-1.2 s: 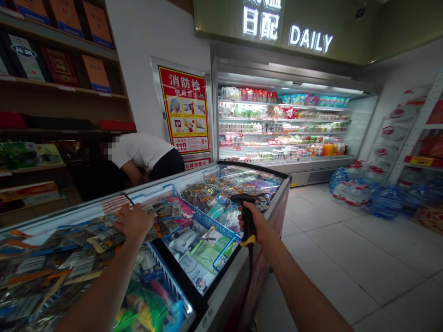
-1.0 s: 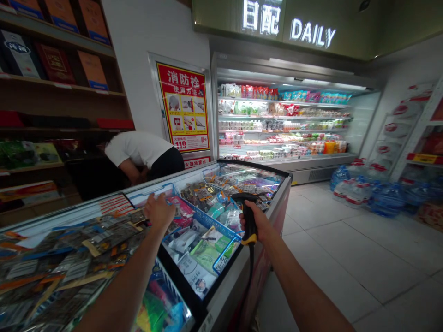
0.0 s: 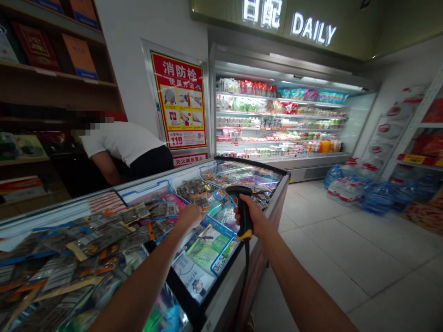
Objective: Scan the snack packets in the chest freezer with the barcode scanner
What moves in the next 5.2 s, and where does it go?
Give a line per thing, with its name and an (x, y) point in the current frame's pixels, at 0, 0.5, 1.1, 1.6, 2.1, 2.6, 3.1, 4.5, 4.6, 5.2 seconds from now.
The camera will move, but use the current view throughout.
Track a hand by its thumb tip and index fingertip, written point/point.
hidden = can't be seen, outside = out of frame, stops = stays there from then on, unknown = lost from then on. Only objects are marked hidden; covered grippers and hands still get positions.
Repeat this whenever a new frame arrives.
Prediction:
black and yellow barcode scanner: (244, 211) (244, 216) (243, 224) (246, 222) (248, 221) (268, 218) (278, 219) (256, 224) (252, 226) (247, 227)
orange-edged snack packet: (201, 204) (205, 203) (204, 199) (184, 203) (155, 212) (169, 217) stops
left hand: (205, 212)/(202, 215) (209, 212)/(204, 199) (204, 208)/(201, 192) (184, 211)/(179, 196) (152, 220)/(147, 208) (193, 208)/(187, 196) (238, 209)/(237, 199) unknown
right hand: (241, 196)/(236, 202) (241, 198)/(236, 205) (238, 206)/(235, 215) (241, 205)/(239, 212) (244, 204)/(242, 212) (264, 202)/(261, 209) (275, 203)/(272, 209) (251, 206)/(247, 214) (248, 206)/(243, 215) (242, 208)/(237, 217)

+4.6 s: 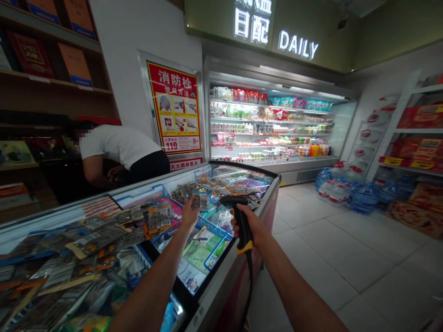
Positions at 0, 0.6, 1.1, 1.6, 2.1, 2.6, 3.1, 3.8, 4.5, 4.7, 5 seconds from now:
black and yellow barcode scanner: (242, 222) (237, 223) (240, 223) (252, 216) (262, 217) (275, 220) (268, 217) (251, 222) (245, 222) stops
small dark snack packet: (195, 202) (196, 201) (200, 199) (165, 201) hidden hidden hidden hidden hidden hidden hidden
orange-edged snack packet: hidden hidden hidden hidden hidden hidden hidden (211, 198) (198, 196) (176, 198) (134, 216)
left hand: (198, 208)/(194, 197) (196, 209)/(192, 196) (199, 210)/(196, 195) (163, 207)/(161, 197) (156, 207)/(153, 200) (238, 207)/(236, 198) unknown
right hand: (238, 205)/(233, 212) (232, 206)/(228, 215) (234, 205)/(229, 214) (249, 201)/(248, 209) (259, 203)/(257, 210) (273, 204)/(271, 211) (267, 202)/(264, 208) (247, 204)/(242, 210) (241, 205)/(237, 213) stops

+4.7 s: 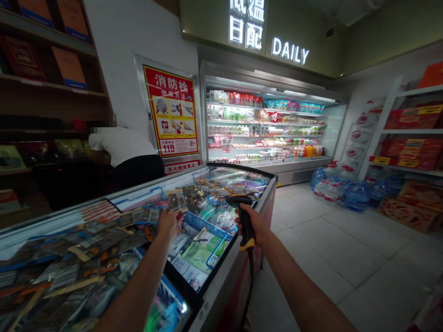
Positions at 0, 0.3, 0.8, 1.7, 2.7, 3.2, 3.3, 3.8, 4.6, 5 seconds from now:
black and yellow barcode scanner: (246, 221) (243, 221) (253, 213) (273, 200) (294, 206) (277, 222) (275, 240) (250, 247) (213, 241) (213, 237)
orange-edged snack packet: (176, 200) (135, 219) hidden hidden hidden hidden hidden hidden hidden hidden
bunch of orange-edged snack packets: (227, 192) (227, 192) (227, 192) hidden (241, 201) (237, 208) (237, 211) (211, 222) stops
orange-edged snack packet: hidden hidden hidden hidden hidden hidden (224, 216) (208, 238) (163, 210) (172, 210)
left hand: (179, 213)/(175, 204) (144, 222)/(140, 216) (187, 213)/(184, 211) unknown
right hand: (241, 205)/(238, 212) (239, 205)/(237, 212) (249, 199)/(247, 205) (272, 195)/(265, 197) (293, 199)/(284, 202) (274, 209)/(267, 211) (269, 219)/(263, 224) (245, 226)/(240, 234) (210, 225)/(206, 234) (209, 221)/(206, 230)

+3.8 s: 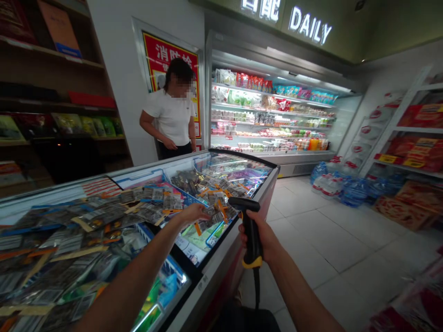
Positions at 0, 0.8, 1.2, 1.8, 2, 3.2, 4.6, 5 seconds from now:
black and yellow barcode scanner: (250, 230) (213, 222) (214, 218) (214, 221) (214, 223) (237, 209) (229, 214) (231, 213)
orange-edged snack packet: (208, 219) (164, 189) (173, 191) (179, 189) (178, 190) (142, 191) hidden hidden
left hand: (211, 218)/(205, 216) (165, 186)/(165, 188) (173, 190)/(171, 190) (178, 192)/(178, 188) (177, 191)/(176, 187) (136, 191)/(130, 180) (185, 186)/(186, 183) (177, 184)/(180, 183)
right hand: (246, 210)/(241, 218) (211, 207)/(206, 215) (210, 203)/(207, 212) (212, 204)/(204, 211) (210, 206)/(203, 215) (242, 201)/(233, 201) (231, 201)/(222, 207) (234, 201)/(227, 204)

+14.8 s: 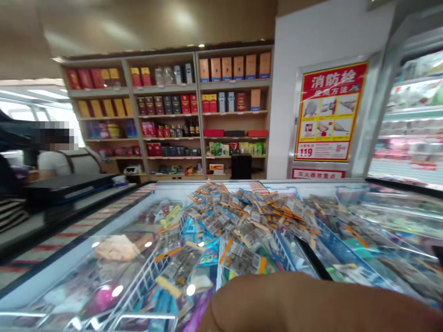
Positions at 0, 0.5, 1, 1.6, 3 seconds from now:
blue-edged snack packet: hidden hidden hidden (383, 239) (391, 233)

